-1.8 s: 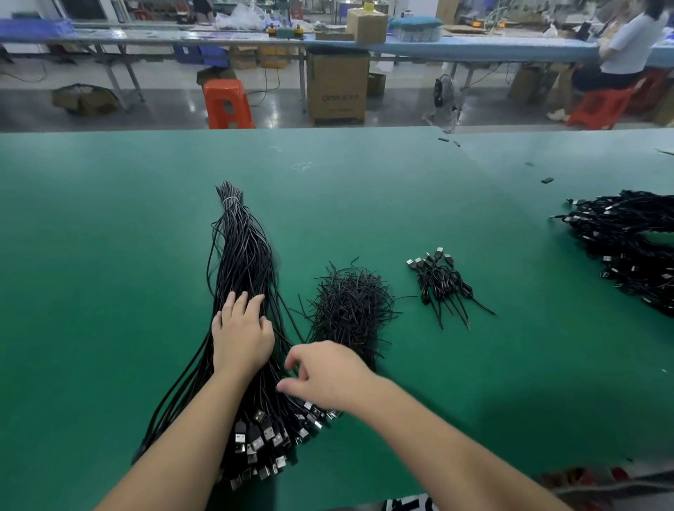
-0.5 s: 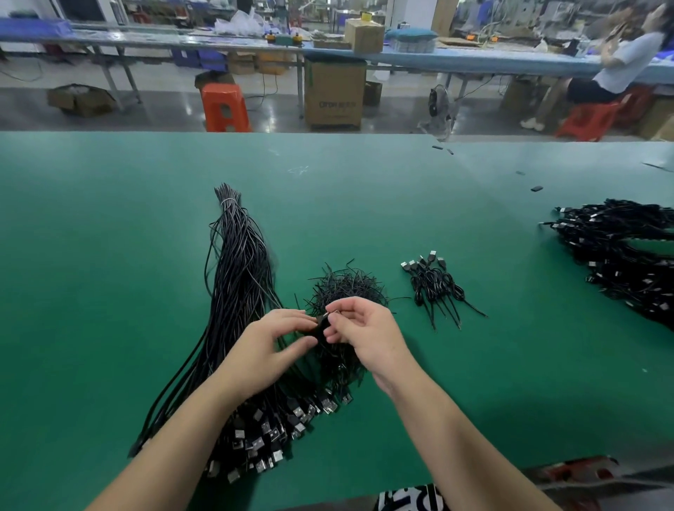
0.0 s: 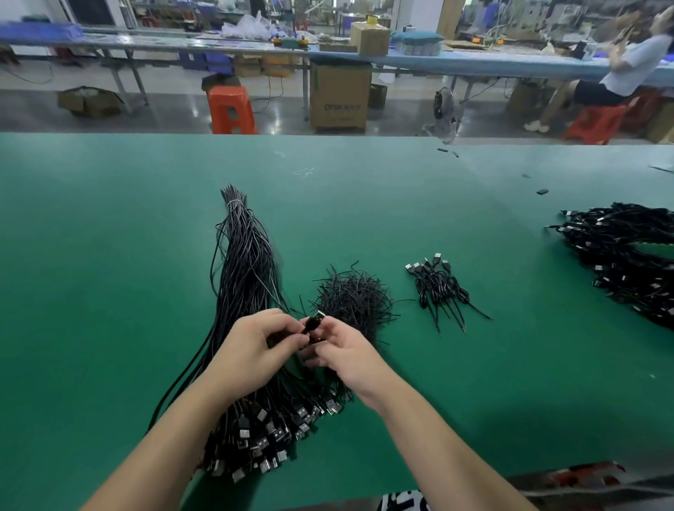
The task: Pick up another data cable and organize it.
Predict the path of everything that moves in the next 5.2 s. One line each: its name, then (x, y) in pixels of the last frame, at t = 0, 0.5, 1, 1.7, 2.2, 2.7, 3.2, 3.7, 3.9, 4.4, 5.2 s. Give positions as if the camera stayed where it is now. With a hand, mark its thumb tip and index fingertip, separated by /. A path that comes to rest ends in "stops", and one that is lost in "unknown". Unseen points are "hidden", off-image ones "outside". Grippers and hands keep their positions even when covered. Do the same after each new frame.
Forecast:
black USB data cable: (310, 329) (294, 325) (306, 336) (334, 316) (375, 281) (323, 300) (307, 287) (293, 299) (282, 288) (300, 308) (281, 326)
left hand: (304, 339)/(303, 341) (298, 339)/(291, 345) (285, 297)/(312, 311) (283, 350)/(270, 366) (272, 306)/(264, 344) (286, 254)/(287, 265) (296, 273)/(327, 275) (298, 261)/(341, 271) (272, 236)/(318, 239) (290, 325)/(299, 358) (289, 320)/(299, 359)
right hand: (317, 350)/(299, 329) (276, 343)/(274, 343) (317, 302)/(303, 337) (403, 228)/(376, 239) (483, 181)/(456, 190) (381, 242)/(358, 253) (303, 290)/(283, 311) (291, 309)/(274, 331) (292, 313)/(297, 342) (323, 296)/(326, 316) (303, 318)/(308, 338)

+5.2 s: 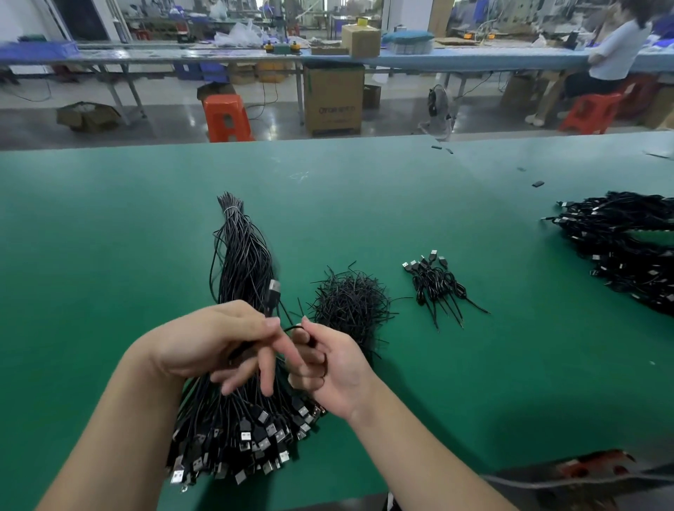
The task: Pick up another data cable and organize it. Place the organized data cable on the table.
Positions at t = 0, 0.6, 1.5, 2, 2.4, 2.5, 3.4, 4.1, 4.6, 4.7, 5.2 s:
black USB data cable: (276, 329) (288, 310) (273, 305) (299, 315) (320, 327) (322, 334) (327, 319) (362, 301) stops
left hand: (282, 322)/(295, 360) (289, 264)/(303, 266) (272, 261)/(303, 270) (310, 274)/(337, 295) (345, 293)/(363, 329) (343, 302)/(357, 339) (329, 310)/(320, 321) (302, 332)/(308, 330) (308, 336)/(300, 337) (305, 336)/(299, 340) (284, 331)/(283, 331)
right hand: (299, 320)/(303, 339) (292, 338)/(294, 362) (289, 350)/(285, 371) (308, 332)/(296, 300) (299, 348)/(302, 329) (299, 350)/(302, 330) (317, 327)/(307, 329) (358, 308)/(350, 325) stops

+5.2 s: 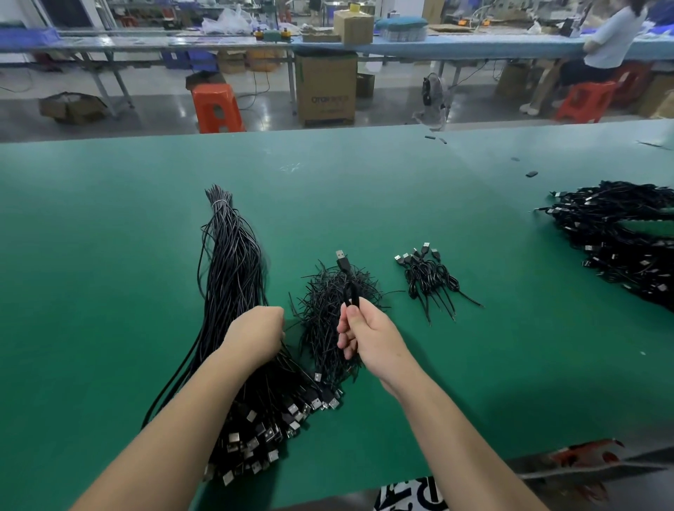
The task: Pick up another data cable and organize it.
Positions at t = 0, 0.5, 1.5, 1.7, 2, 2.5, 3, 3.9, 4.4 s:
black USB data cable: (352, 297) (331, 302) (329, 331) (326, 329) (314, 325) (318, 325) (324, 321) (336, 314) (323, 299)
black twist tie: hidden (282, 302) (328, 313) (326, 312) (318, 319) (323, 316) (324, 311) (326, 302) (308, 292)
left hand: (274, 327)/(273, 328) (268, 294)/(269, 300) (316, 307)/(319, 312) (318, 302)/(322, 309) (315, 309)/(318, 319) (320, 306)/(322, 317) (297, 335)/(307, 330) (311, 314)/(320, 306) (310, 295)/(312, 307)
right hand: (347, 309)/(339, 326) (327, 314)/(319, 333) (322, 315)/(328, 332) (321, 318)/(332, 337) (313, 328)/(325, 341) (316, 323)/(324, 327) (329, 330)/(330, 332) (325, 286)/(328, 282) (318, 302)/(313, 285)

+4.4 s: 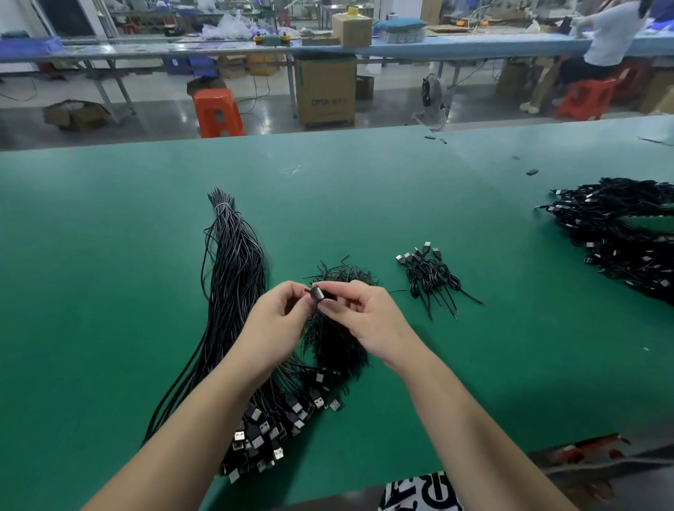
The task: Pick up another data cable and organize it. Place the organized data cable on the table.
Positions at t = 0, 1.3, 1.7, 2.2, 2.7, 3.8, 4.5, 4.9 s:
black USB data cable: (324, 298) (332, 321) (326, 304) (322, 304) (323, 313) hidden hidden hidden
black twist tie: (310, 292) (321, 308) (312, 296) (321, 307) (321, 314) hidden hidden hidden
left hand: (312, 294)/(315, 306) (304, 307)/(311, 305) (306, 298)/(309, 306) (295, 317)/(315, 311) (317, 310)/(300, 305) (256, 317)/(243, 296) stops
right hand: (320, 301)/(315, 285) (324, 297)/(317, 304) (317, 311)/(313, 300) (320, 304)/(315, 327) (322, 314)/(320, 324) (421, 268)/(426, 268) (292, 355)/(313, 352) (303, 356)/(313, 361)

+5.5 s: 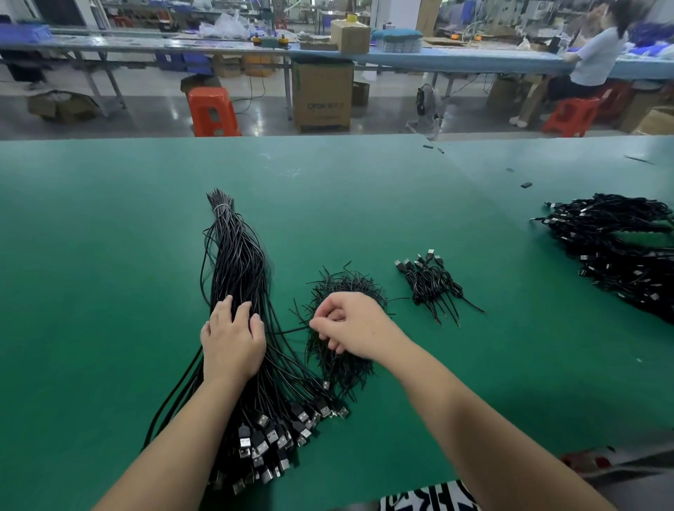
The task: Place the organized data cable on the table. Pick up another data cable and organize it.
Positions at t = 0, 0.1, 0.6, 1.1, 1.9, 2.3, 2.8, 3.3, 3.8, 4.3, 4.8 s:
black USB data cable: (295, 330) (294, 324) (309, 292) (331, 297) (314, 333) (275, 278) (255, 298) (299, 343) (265, 290) (257, 331) (240, 300)
left hand: (253, 317)/(247, 304) (253, 315)/(251, 306) (276, 320)/(267, 339) (330, 357)/(326, 342) (323, 306)/(347, 327) (271, 250)/(307, 231) (260, 240)/(281, 256) (308, 348)/(280, 377) (241, 257)/(271, 253) (274, 327)/(278, 369) (220, 260)/(254, 257)
right hand: (313, 320)/(316, 323) (314, 314)/(318, 315) (352, 257)/(339, 264) (343, 263)/(332, 271) (316, 274)/(303, 278) (288, 285)/(278, 317) (297, 299)/(317, 328) (293, 323)/(327, 350) (290, 315)/(288, 341) (298, 322)/(309, 348) (282, 335)/(286, 359)

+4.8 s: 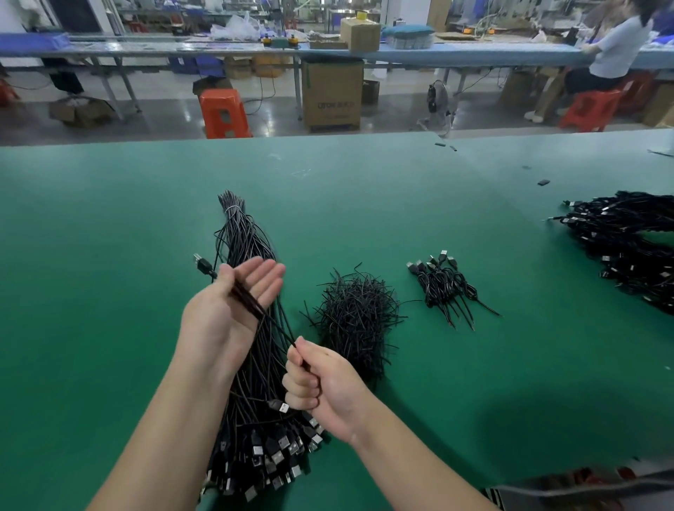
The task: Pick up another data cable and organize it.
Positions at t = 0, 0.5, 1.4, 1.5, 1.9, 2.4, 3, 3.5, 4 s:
black USB data cable: (251, 305) (282, 338) (299, 329) (303, 332) (297, 344) (308, 338) (304, 326) (306, 311) (353, 294)
left hand: (231, 263)/(264, 260) (285, 340)/(291, 360) (302, 285)/(317, 307) (308, 291)/(320, 315) (320, 306)/(334, 342) (303, 303)/(284, 341) (313, 326)/(302, 330) (320, 316)/(309, 327) (294, 299)/(300, 300)
right hand: (293, 340)/(297, 364) (318, 314)/(317, 337) (288, 362)/(290, 338) (290, 361)/(307, 349) (283, 368)/(298, 353) (314, 351)/(309, 336) (310, 346)/(303, 332) (305, 328)/(288, 312) (347, 302)/(347, 321)

